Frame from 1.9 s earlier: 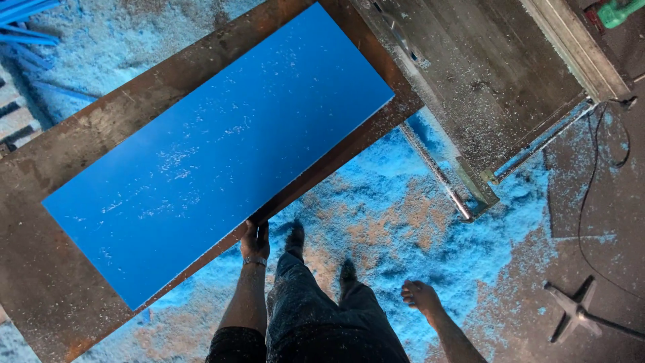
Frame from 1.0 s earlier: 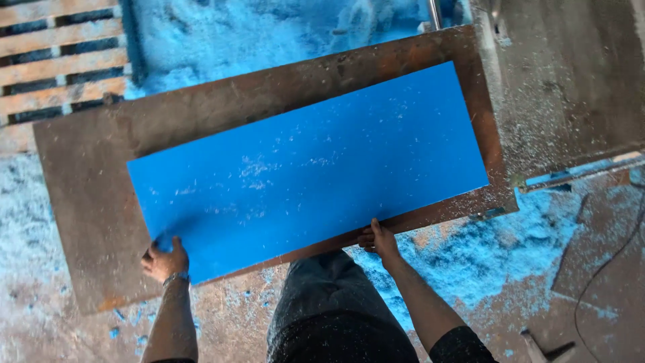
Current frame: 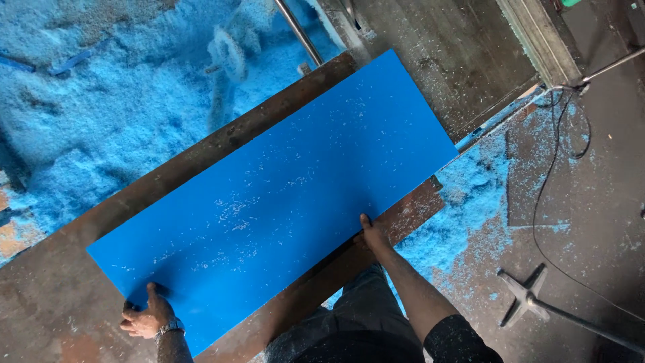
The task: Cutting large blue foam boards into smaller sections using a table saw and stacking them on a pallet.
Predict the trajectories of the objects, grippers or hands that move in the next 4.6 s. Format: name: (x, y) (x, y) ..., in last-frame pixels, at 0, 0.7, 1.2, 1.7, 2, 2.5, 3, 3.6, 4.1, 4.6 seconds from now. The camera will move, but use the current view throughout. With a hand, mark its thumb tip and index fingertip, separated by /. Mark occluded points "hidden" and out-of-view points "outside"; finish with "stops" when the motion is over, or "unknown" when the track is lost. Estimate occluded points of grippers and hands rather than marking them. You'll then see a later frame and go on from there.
long blue foam board: (276, 205) (308, 185) (350, 163) (310, 186) (331, 177) (338, 159) (357, 142) (371, 130) (365, 131) (397, 98)
left hand: (151, 284)/(128, 306) (257, 254)/(228, 263) (322, 261)/(297, 256) (265, 265)/(243, 270) (226, 255)/(206, 271) (201, 240)/(175, 264) (231, 221)/(200, 239) (242, 216)/(213, 232) (243, 210)/(213, 226) (333, 178)/(291, 169)
right hand: (362, 214)/(360, 228) (447, 136)/(449, 154) (436, 15)/(427, 24) (496, 173)/(494, 171) (470, 168)/(467, 186) (455, 148)/(451, 168) (478, 124)/(478, 147) (492, 110)/(487, 127) (488, 111)/(485, 127) (496, 97)/(517, 90)

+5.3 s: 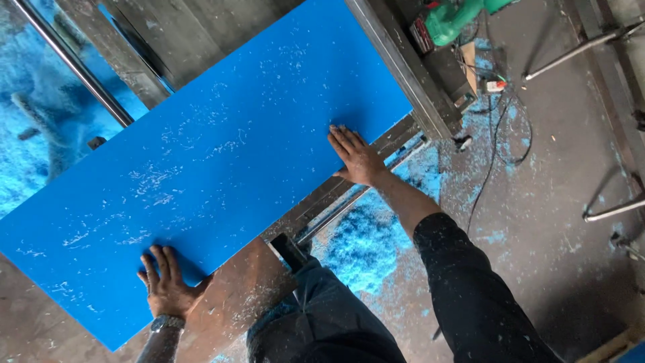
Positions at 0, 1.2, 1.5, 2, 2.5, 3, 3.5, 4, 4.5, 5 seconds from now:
long blue foam board: (207, 166) (216, 150) (211, 149) (215, 134) (211, 129) (199, 123) (183, 105) (191, 86) (175, 75) hidden
rusty metal sliding saw table: (81, 302) (50, 319) (54, 314) (31, 316) (33, 315) (63, 287) (68, 276) (23, 275) (30, 273) (17, 262)
left hand: (212, 275)/(164, 249) (213, 261)/(162, 232) (210, 258)/(159, 229) (206, 248)/(153, 221) (203, 245)/(151, 217) (198, 245)/(146, 212) (188, 226)/(132, 194) (188, 210)/(128, 178) (182, 200)/(119, 167) (157, 182)/(90, 148)
right hand: (335, 175)/(330, 135) (337, 163)/(337, 116) (335, 158)/(335, 112) (332, 150)/(332, 104) (330, 144)/(330, 99) (326, 137)/(326, 89) (319, 123)/(316, 71) (312, 104)/(309, 53) (303, 85)/(296, 32) (283, 64)/(273, 8)

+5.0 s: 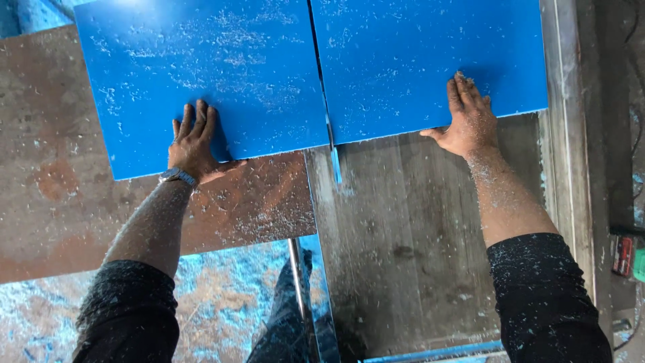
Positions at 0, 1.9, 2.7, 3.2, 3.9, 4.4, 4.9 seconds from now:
small blue foam board: (207, 73) outside outside (98, 7) (169, 137) (292, 311) (367, 311)
small blue foam board: (431, 48) outside stops
rusty metal sliding saw table: (101, 146) outside stops
left hand: (242, 169)/(209, 109) (213, 49)/(209, 28) outside (87, 48)/(116, 70) (160, 86)/(172, 80) (266, 216)/(261, 200) (297, 214)/(279, 212)
right hand: (422, 135)/(452, 80) (262, 259)/(264, 261) (185, 135)/(191, 148) (174, 138)/(192, 151) (188, 242)/(219, 248) (248, 342)/(254, 342) (283, 306)/(289, 288)

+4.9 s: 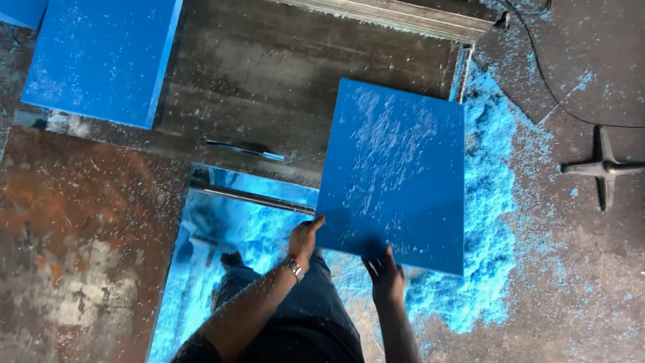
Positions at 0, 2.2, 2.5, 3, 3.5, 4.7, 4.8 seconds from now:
small blue foam board: (393, 173) (397, 93) stops
small blue foam board: (101, 55) (149, 90) (82, 150) outside outside hidden hidden
rusty metal sliding saw table: (81, 267) (81, 267) (81, 267) (81, 267) (170, 316) (80, 242) (80, 242)
left hand: (320, 218)/(316, 234) (114, 129)/(131, 151) (120, 230)/(132, 235) (148, 322)/(135, 337) (170, 318)/(135, 334) (346, 231)/(340, 226) (362, 228)/(356, 227)
right hand: (395, 251)/(384, 243) (314, 305)/(318, 308) (280, 280)/(290, 288) (285, 231)/(295, 234) (286, 214)/(297, 209) (431, 259)/(424, 269) (447, 261)/(439, 266)

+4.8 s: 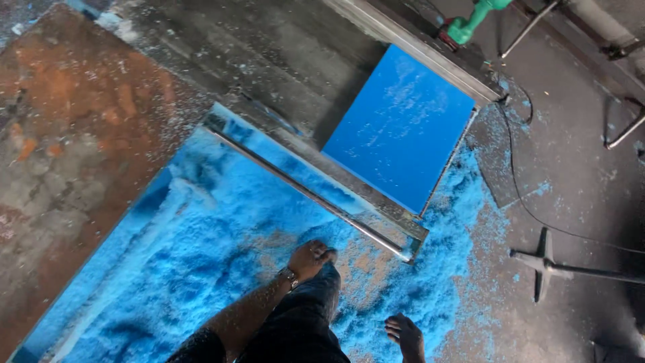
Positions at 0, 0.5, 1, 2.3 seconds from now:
small blue foam board: (400, 129) (400, 129) (397, 110) (376, 126)
left hand: (328, 255)/(323, 253) (377, 229)/(359, 219) (385, 219)/(359, 216) (407, 194)/(373, 170)
right hand: (399, 313)/(391, 317) (436, 276)/(429, 278) (437, 172)/(434, 173) (422, 156)/(402, 131)

